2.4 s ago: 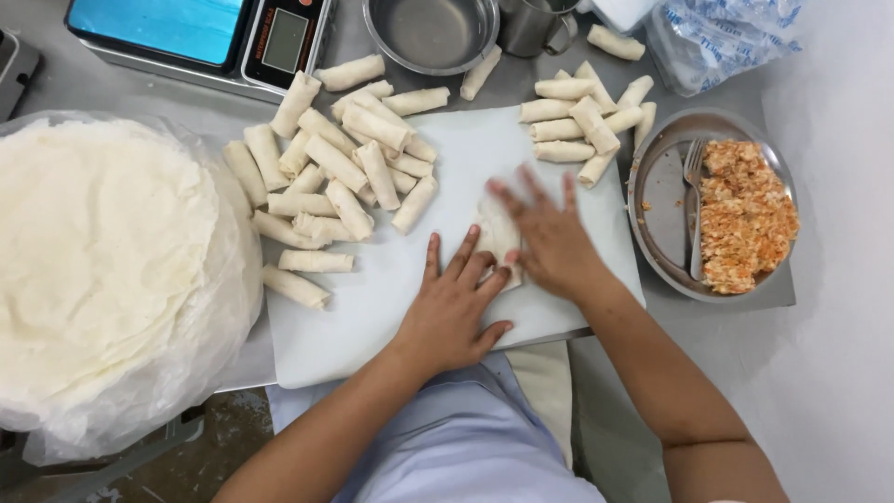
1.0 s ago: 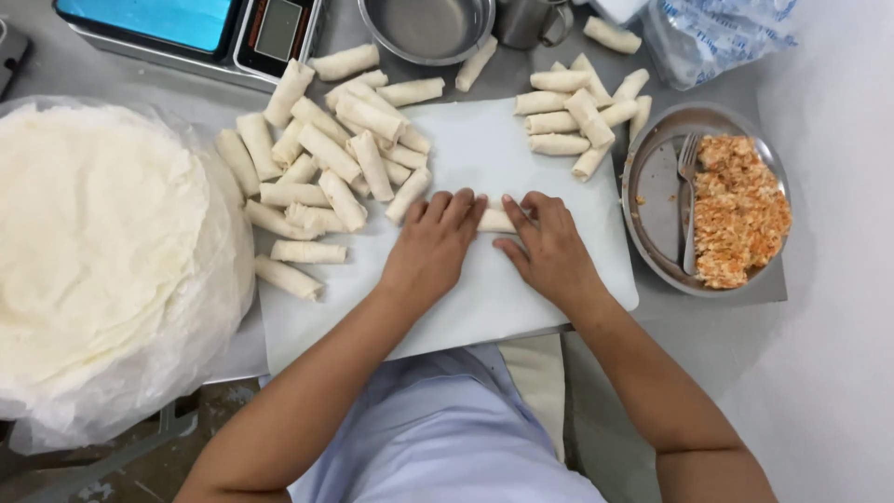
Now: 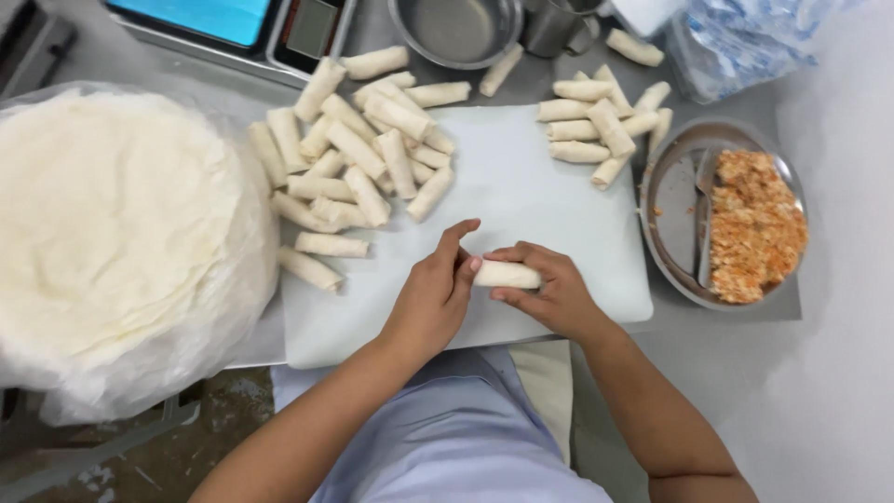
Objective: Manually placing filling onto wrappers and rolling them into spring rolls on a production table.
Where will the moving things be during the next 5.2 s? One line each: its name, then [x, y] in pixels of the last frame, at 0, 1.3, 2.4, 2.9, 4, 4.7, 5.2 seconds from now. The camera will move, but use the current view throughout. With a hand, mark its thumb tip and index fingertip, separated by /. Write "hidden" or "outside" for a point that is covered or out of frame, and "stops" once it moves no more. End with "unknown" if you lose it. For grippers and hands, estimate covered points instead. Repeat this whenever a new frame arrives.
metal fork: [704, 212] [704, 212] [704, 212] [704, 209] [600, 269] [709, 205] [709, 205]
spring roll: [506, 275] [585, 133] stops
spring roll wrapper: hidden [49, 239] [513, 242] [513, 242] [513, 242] [512, 218] [519, 215]
portion of orange filling: hidden hidden hidden hidden [559, 240] [541, 241] [528, 243]
left hand: [472, 255]/[474, 226] outside/[14, 198] [453, 251]/[460, 258] [542, 333]/[550, 252] [496, 311]/[498, 308] [512, 266]/[533, 252] [493, 254]/[511, 235]
right hand: [495, 288]/[513, 275] [212, 313]/[189, 259] [608, 303]/[607, 303] [707, 236]/[715, 257] [620, 299]/[611, 276] [575, 211]/[579, 211] [551, 244]/[578, 264]

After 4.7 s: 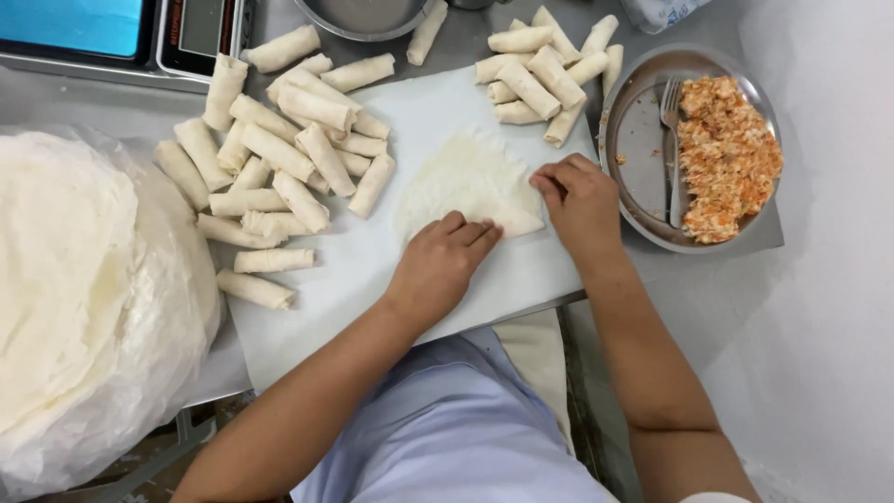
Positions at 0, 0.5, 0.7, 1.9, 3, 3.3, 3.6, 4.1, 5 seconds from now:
left hand: [476, 247]/[495, 229] [452, 239]/[468, 215] [441, 244]/[456, 217] [488, 307]/[492, 250] [448, 250]/[452, 226] [448, 220]/[455, 207] [445, 215]/[453, 188] [445, 211]/[457, 179] [62, 251]/[68, 251]
right hand: [535, 176]/[539, 175] [514, 216]/[545, 233] [471, 231]/[471, 228] [484, 244]/[473, 149] [488, 244]/[479, 219] [487, 211]/[483, 195] [485, 206]/[483, 192] [480, 201]/[474, 180] [173, 240]/[124, 162]

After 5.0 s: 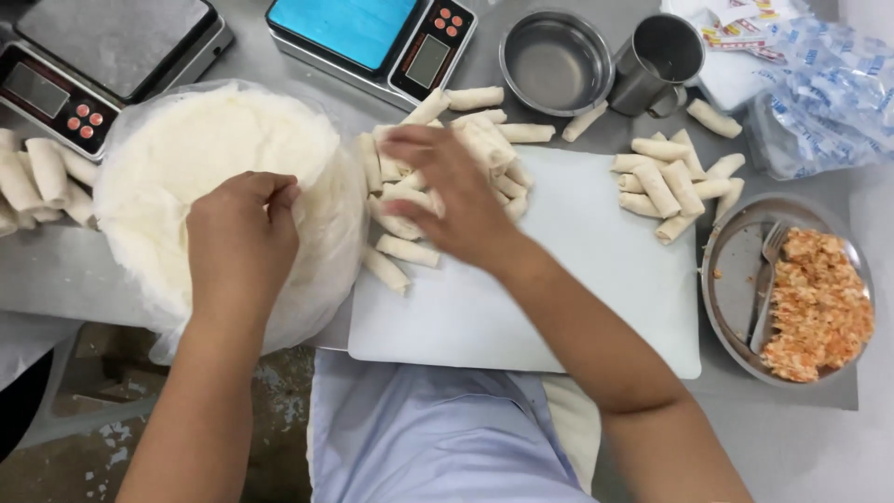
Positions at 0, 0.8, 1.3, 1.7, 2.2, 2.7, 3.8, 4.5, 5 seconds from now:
metal fork: [770, 279] [770, 279] [770, 279] [766, 279] [794, 299] [786, 358] [790, 337] [751, 293] [763, 309]
spring roll wrapper: [286, 189] [196, 165] [619, 241] [576, 282] [582, 281] [582, 281] [582, 281] [594, 259] [573, 267]
portion of orange filling: hidden hidden hidden hidden hidden [798, 303] [617, 289] [617, 289] [617, 296]
left hand: [288, 190]/[290, 192] [138, 215]/[128, 177] [566, 232]/[564, 194] [538, 300]/[578, 273] [573, 403]/[609, 357] [562, 354]/[593, 309] [540, 337]/[540, 340] [555, 245]/[567, 223] [546, 301]/[563, 293]
right hand: [383, 211]/[382, 146] [372, 229]/[370, 129] [670, 291]/[665, 298] [766, 304]/[776, 318] [804, 337]/[800, 326] [792, 430]/[787, 367] [781, 381]/[786, 352] [767, 343]/[756, 310] [617, 293]/[630, 294]

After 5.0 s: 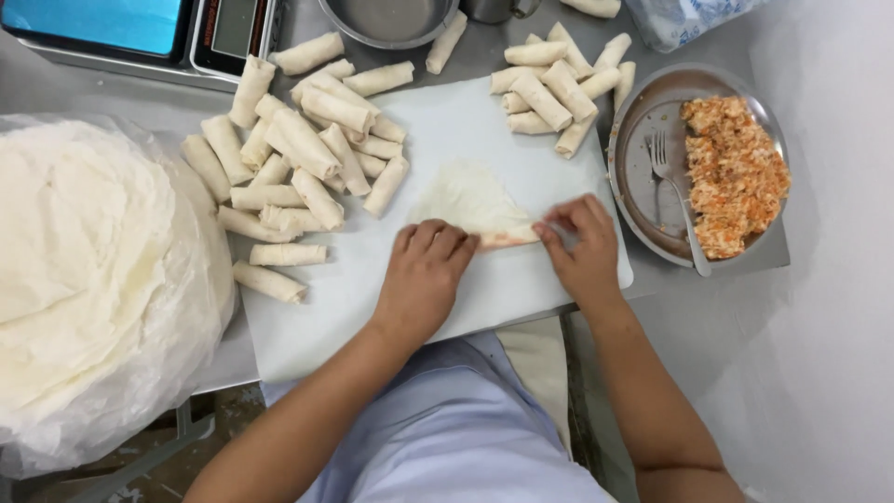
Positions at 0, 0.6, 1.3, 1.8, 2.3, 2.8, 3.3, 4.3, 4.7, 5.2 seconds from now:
spring roll wrapper: [475, 212] [454, 214] [456, 213] [462, 219] [464, 208] [464, 189] [470, 206] [275, 176] stops
spring roll wrapper: hidden hidden hidden hidden hidden hidden hidden outside [452, 174] [476, 228]
left hand: [459, 256]/[475, 242] [445, 275]/[455, 250] [479, 308]/[480, 249] [450, 283]/[469, 249] [447, 235]/[456, 225] [431, 210]/[438, 184] [450, 226]/[446, 176] outside [355, 180]/[363, 161] [426, 229]/[443, 229]
right hand: [531, 224]/[547, 221] [482, 268]/[465, 255] [472, 248]/[453, 157] [485, 264]/[473, 245] [479, 230]/[476, 220] [480, 198]/[484, 186] [472, 231]/[469, 179] [247, 243]/[230, 162] [511, 179]/[526, 171] [681, 194]/[697, 190]

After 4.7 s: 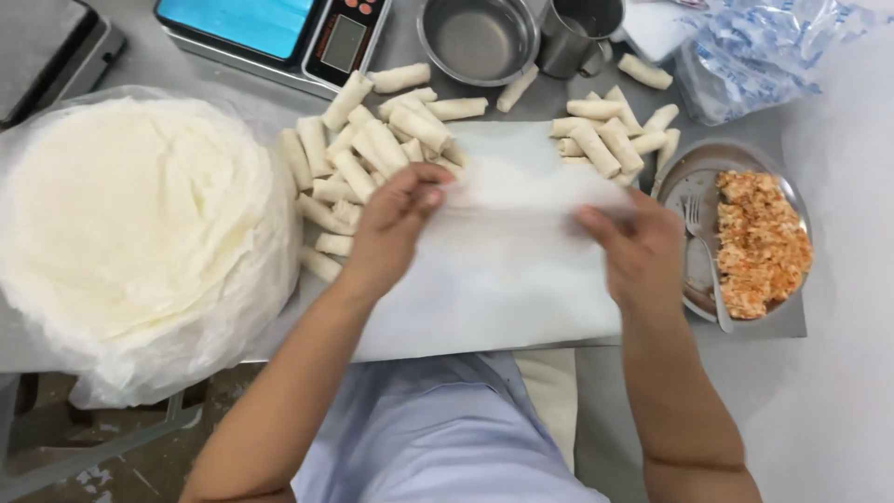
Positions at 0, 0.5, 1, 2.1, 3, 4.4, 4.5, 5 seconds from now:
metal fork: [707, 257] [708, 262] [762, 270] [582, 272] [722, 251] stops
spring roll wrapper: [517, 203] [525, 255] [517, 254] [517, 254] [519, 232] [508, 220] stops
portion of orange filling: hidden hidden [729, 227] [514, 272] hidden hidden hidden hidden
left hand: [437, 193]/[447, 177] [481, 248]/[497, 251] [545, 349]/[575, 301] [499, 317]/[497, 315] [509, 279]/[533, 268] [494, 279]/[509, 260] [511, 301]/[517, 248] [518, 310]/[520, 256]
right hand: [572, 215]/[584, 211] [714, 256]/[728, 255] [767, 298]/[753, 267] [611, 291]/[599, 304] [591, 244]/[583, 230] [524, 271]/[517, 277] [544, 233]/[534, 195] [517, 253]/[513, 167]

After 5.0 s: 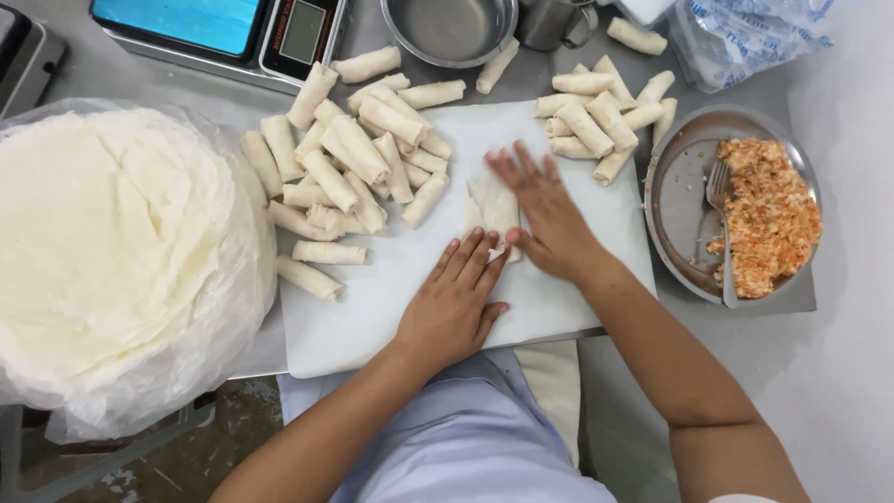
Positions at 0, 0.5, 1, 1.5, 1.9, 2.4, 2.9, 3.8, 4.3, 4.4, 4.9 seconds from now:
spring roll wrapper: [493, 218] [494, 218] [493, 207] [493, 222] [497, 221] [483, 255] [339, 75] stops
spring roll wrapper: hidden hidden hidden hidden hidden hidden [114, 221] outside outside outside [395, 263]
spring roll wrapper: hidden hidden hidden hidden hidden hidden hidden [76, 188] [146, 202] [194, 157] [327, 157]
left hand: [509, 307]/[508, 250] [469, 250]/[491, 238] [465, 220]/[475, 205] [464, 228]/[472, 221] [467, 241]/[477, 216] [475, 261]/[472, 204] [129, 227]/[133, 228] outside outside outside [366, 223]/[376, 204]
right hand: [503, 249]/[494, 155] [511, 250]/[509, 242] [509, 208]/[508, 193] [510, 224]/[509, 213] [505, 229]/[504, 214] [470, 272]/[468, 238] [216, 268]/[161, 201] [193, 296]/[166, 241] [177, 205]/[185, 195] [236, 155]/[271, 147] [438, 169]/[439, 161]

